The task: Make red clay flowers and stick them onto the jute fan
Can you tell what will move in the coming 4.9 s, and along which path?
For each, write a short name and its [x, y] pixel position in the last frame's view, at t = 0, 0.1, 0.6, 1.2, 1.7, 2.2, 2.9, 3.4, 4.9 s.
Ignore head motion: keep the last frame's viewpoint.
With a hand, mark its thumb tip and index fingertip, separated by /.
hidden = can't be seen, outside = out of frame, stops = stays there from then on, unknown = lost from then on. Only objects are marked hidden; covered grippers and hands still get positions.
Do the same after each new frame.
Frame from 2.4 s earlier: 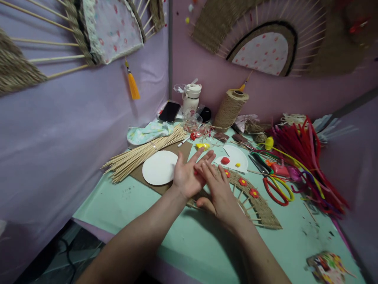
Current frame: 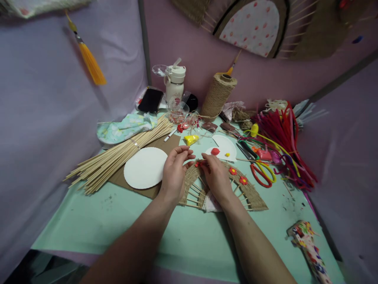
red clay lump: [215, 151] [215, 151] [215, 151] [215, 151] [215, 151] [215, 151] [215, 151] [217, 150] [223, 147]
left hand: [188, 151]/[188, 148] [188, 151]/[187, 148] [188, 150]/[187, 149] [189, 151]/[187, 149] [188, 151]/[187, 149] [189, 151]/[187, 149] [211, 150]/[207, 147] [218, 153]/[219, 148] [229, 150]/[224, 148]
right hand: [205, 164]/[199, 155] [205, 165]/[199, 155] [205, 165]/[201, 157] [204, 166]/[200, 160] [205, 167]/[200, 162] [203, 168]/[199, 165] [250, 158]/[257, 146] [230, 162]/[232, 143] [256, 155]/[253, 152]

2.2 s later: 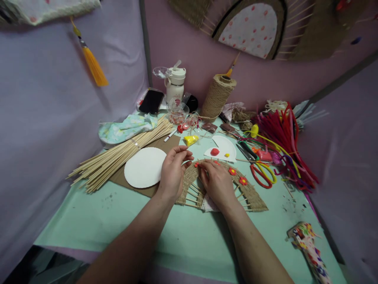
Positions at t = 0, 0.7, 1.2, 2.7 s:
red clay lump: [214, 152] [214, 152] [217, 150] [223, 147]
left hand: [187, 151]/[186, 149] [209, 150]/[206, 147] [218, 154]/[218, 148] [229, 150]/[224, 148]
right hand: [202, 168]/[198, 165] [248, 158]/[255, 146] [229, 162]/[231, 143] [255, 155]/[252, 152]

